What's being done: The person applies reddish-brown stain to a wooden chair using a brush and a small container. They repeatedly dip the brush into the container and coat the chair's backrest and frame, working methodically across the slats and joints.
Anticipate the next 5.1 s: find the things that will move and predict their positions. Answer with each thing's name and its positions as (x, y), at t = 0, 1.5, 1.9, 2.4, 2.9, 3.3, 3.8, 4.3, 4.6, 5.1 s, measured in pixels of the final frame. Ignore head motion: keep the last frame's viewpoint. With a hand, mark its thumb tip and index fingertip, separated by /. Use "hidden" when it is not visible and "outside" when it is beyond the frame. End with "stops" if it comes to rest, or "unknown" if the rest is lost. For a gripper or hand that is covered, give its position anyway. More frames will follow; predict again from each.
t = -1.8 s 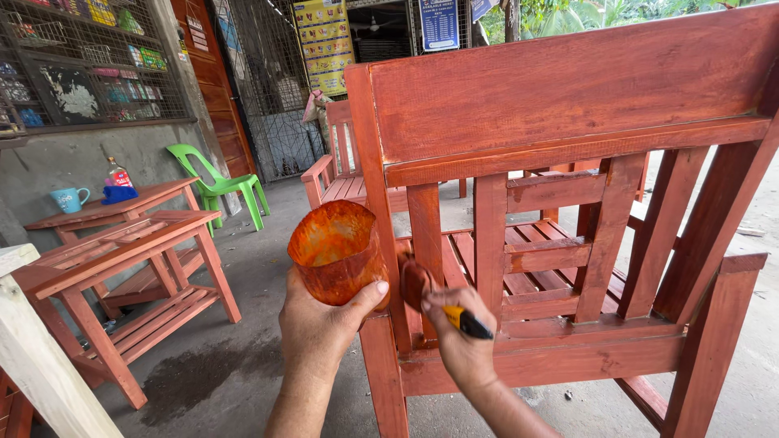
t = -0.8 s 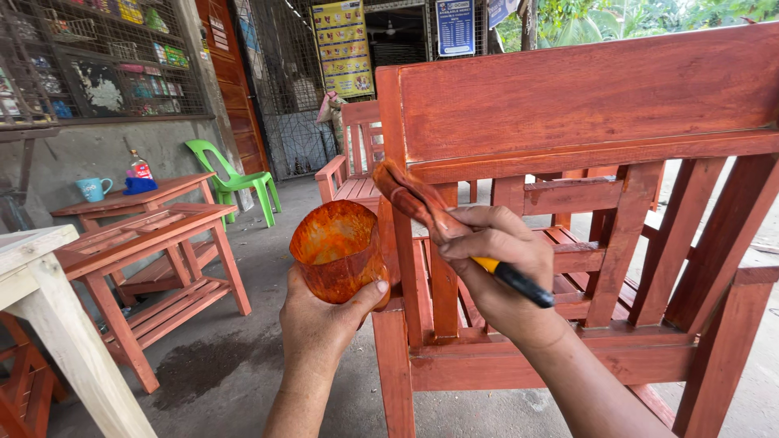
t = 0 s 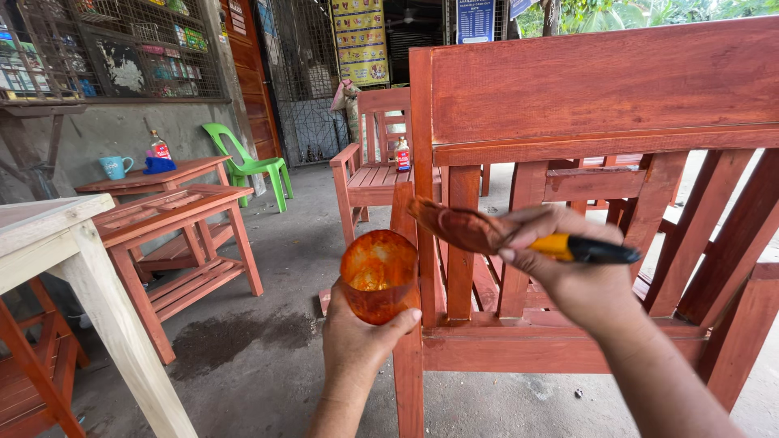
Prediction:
orange-stained plastic cup: (379, 276) (498, 261) (479, 254) (475, 238) (472, 239) (481, 237) (489, 242) (489, 247) (479, 248) (484, 254)
paintbrush with yellow-black handle: (521, 238) (610, 233) (575, 237) (552, 282) (585, 245) (576, 264) (560, 287) (535, 330) (564, 331) (545, 340)
left hand: (418, 313)/(363, 273) (529, 298)/(484, 258) (511, 287)/(468, 251) (507, 270)/(457, 238) (503, 271)/(456, 241) (513, 271)/(464, 239) (520, 276)/(472, 240) (520, 281)/(474, 245) (510, 283)/(462, 247) (515, 290)/(470, 253)
right hand: (501, 257)/(506, 253) (611, 259)/(607, 250) (569, 258)/(563, 242) (548, 307)/(544, 300) (576, 253)/(580, 256) (563, 276)/(567, 274) (549, 302)/(551, 298) (542, 339)/(539, 337) (567, 339)/(567, 339) (538, 345)/(544, 351)

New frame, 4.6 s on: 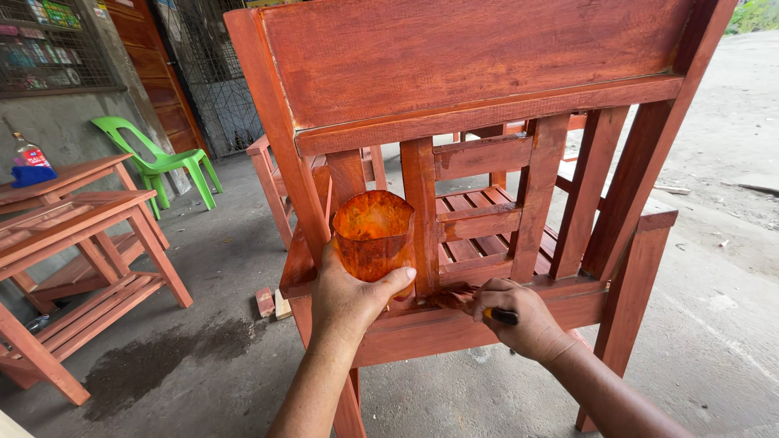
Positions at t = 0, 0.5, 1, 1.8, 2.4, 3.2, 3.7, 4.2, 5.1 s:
orange-stained plastic cup: (374, 236) (380, 242) (357, 250) (334, 251) (356, 251) (382, 252) (397, 249) (397, 250) (406, 246)
paintbrush with yellow-black handle: (477, 308) (460, 320) (437, 323) (405, 330) (495, 308) (506, 314) (567, 299) (548, 296) (525, 294)
left hand: (409, 272)/(359, 237) (414, 278)/(367, 242) (391, 286)/(344, 251) (373, 286)/(326, 254) (391, 289)/(340, 250) (419, 290)/(370, 250) (433, 289)/(385, 245) (433, 289)/(384, 245) (439, 282)/(391, 244)
right hand: (481, 316)/(480, 317) (454, 326)/(459, 332) (441, 334)/(428, 326) (405, 337)/(397, 343) (494, 313)/(493, 314) (512, 328)/(504, 329) (562, 305)/(559, 311) (546, 304)/(547, 306) (526, 299)/(523, 306)

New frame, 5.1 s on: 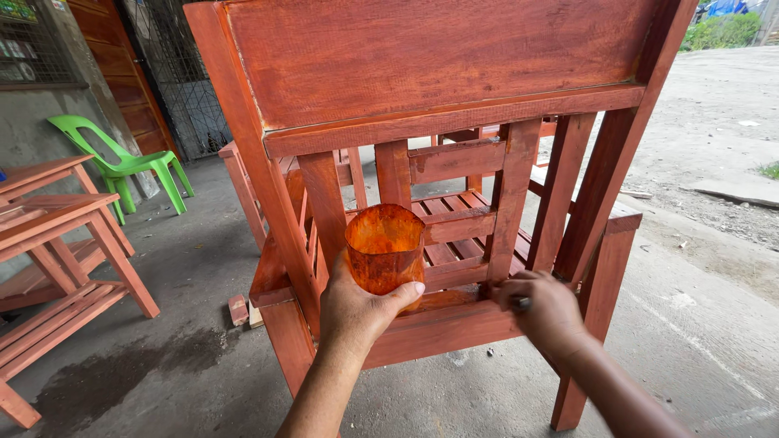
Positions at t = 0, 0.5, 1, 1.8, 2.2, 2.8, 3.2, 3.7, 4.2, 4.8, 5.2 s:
orange-stained plastic cup: (386, 249) (382, 248) (370, 249) (331, 259) (298, 261) (270, 273) (319, 264) (378, 254) (394, 234) (409, 239) (400, 232)
paintbrush with yellow-black handle: (505, 297) (531, 295) (480, 302) (426, 316) (368, 339) (386, 327) (489, 295) (487, 314) (531, 294) (452, 328) (530, 290)
left hand: (419, 286)/(371, 248) (416, 285)/(367, 247) (402, 286)/(358, 249) (361, 296)/(317, 255) (328, 302)/(291, 259) (297, 318)/(266, 263) (349, 305)/(308, 260) (412, 298)/(366, 253) (431, 275)/(377, 234) (446, 278)/(392, 240) (439, 270)/(384, 230)
right hand: (506, 301)/(503, 308) (535, 300)/(527, 306) (477, 301)/(479, 313) (427, 323)/(424, 327) (372, 350)/(362, 352) (381, 336)/(381, 338) (485, 300)/(488, 298) (470, 315)/(477, 315) (519, 294)/(524, 293) (435, 330)/(440, 330) (525, 295)/(526, 293)

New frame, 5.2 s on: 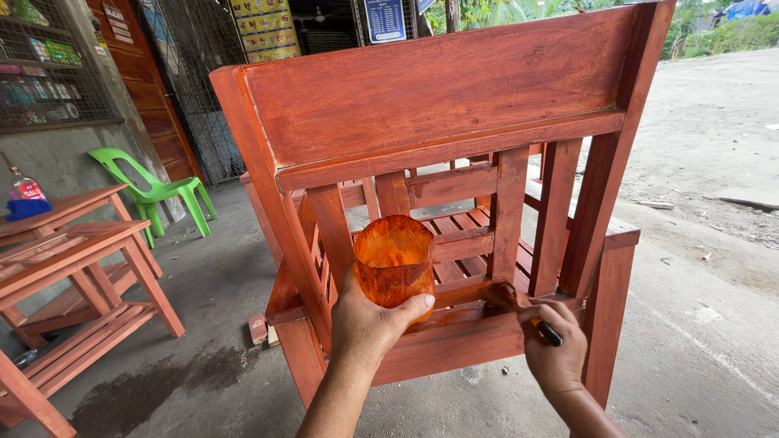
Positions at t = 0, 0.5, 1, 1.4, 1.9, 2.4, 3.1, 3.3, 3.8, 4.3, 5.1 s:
orange-stained plastic cup: (394, 263) (384, 262) (373, 263) (360, 270) (376, 270) (367, 268) (375, 262) (378, 264) (365, 266) (367, 263) (359, 264)
paintbrush with yellow-black handle: (525, 313) (431, 345) (503, 299) (470, 295) (471, 279) (480, 278) (482, 290) (457, 293) (457, 293) (499, 294) (443, 314)
left hand: (429, 297)/(381, 260) (420, 299)/(373, 264) (409, 300)/(360, 256) (395, 304)/(346, 267) (409, 307)/(362, 266) (402, 304)/(353, 265) (412, 299)/(363, 259) (417, 301)/(370, 261) (402, 302)/(353, 264) (408, 300)/(356, 260) (397, 298)/(344, 261)
right hand: (520, 317)/(520, 315) (435, 350)/(426, 350) (498, 289)/(506, 289) (462, 292)/(468, 291) (466, 276)/(474, 276) (467, 270)/(474, 271) (475, 295)/(476, 292) (457, 307)/(449, 310) (460, 300)/(450, 294) (494, 299)/(497, 294) (420, 309)/(425, 312)

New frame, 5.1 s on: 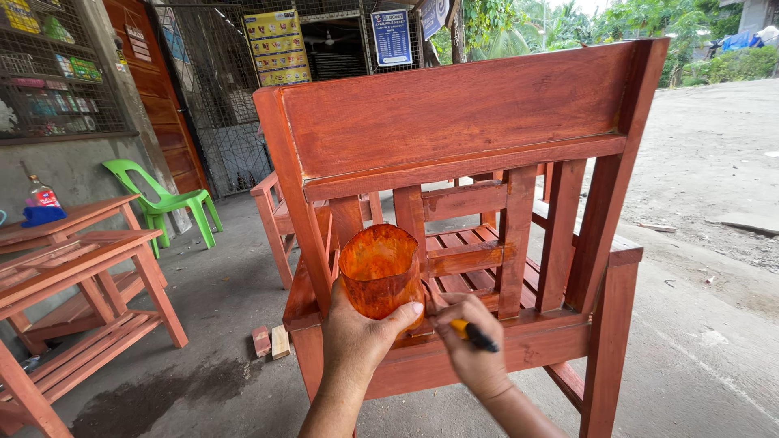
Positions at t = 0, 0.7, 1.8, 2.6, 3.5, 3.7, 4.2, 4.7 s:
orange-stained plastic cup: (381, 271) (382, 271) (391, 235) (385, 238) (417, 301) (431, 306) (430, 296) (428, 283)
paintbrush with yellow-black handle: (456, 321) (447, 326) (538, 281) (503, 270) (499, 242) (460, 279) (472, 286) (523, 234)
left hand: (416, 303)/(366, 268) (413, 303)/(368, 270) (426, 257)/(380, 230) (421, 257)/(374, 239) (440, 336)/(394, 283) (454, 343)/(400, 280) (459, 332)/(405, 285) (453, 319)/(404, 274)
right hand: (435, 317)/(440, 319) (431, 331)/(436, 329) (523, 282)/(528, 281) (486, 271)/(494, 273) (499, 260)/(501, 260) (471, 296)/(467, 295) (470, 297)/(474, 296) (522, 238)/(534, 235)

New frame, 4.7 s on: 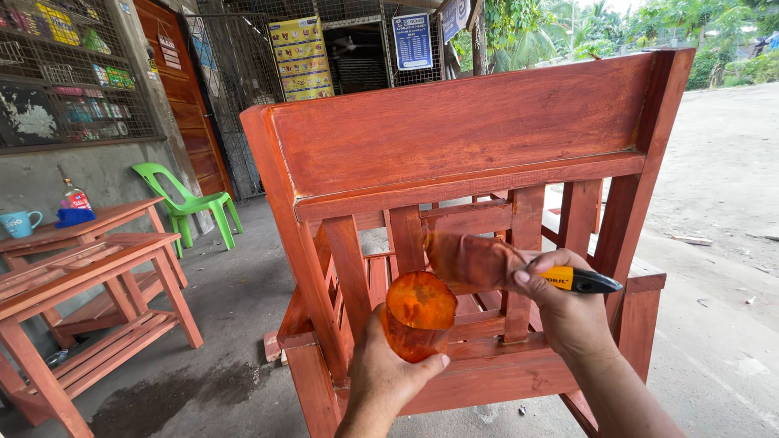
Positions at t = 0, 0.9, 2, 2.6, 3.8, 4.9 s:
orange-stained plastic cup: (419, 316) (369, 316) (354, 316) (346, 313) stops
paintbrush with yellow-black handle: (521, 269) (486, 281) (440, 292) (425, 331) (436, 364) (493, 346)
left hand: (442, 358)/(394, 305) (397, 352)/(351, 307) (386, 353)/(340, 305) (377, 347)/(332, 305) (378, 347)/(332, 302) (376, 353)/(333, 310)
right hand: (520, 274)/(532, 272) (468, 281)/(474, 286) (437, 304)/(434, 306) (429, 354)/(421, 350) (438, 394)/(430, 385) (485, 343)/(489, 342)

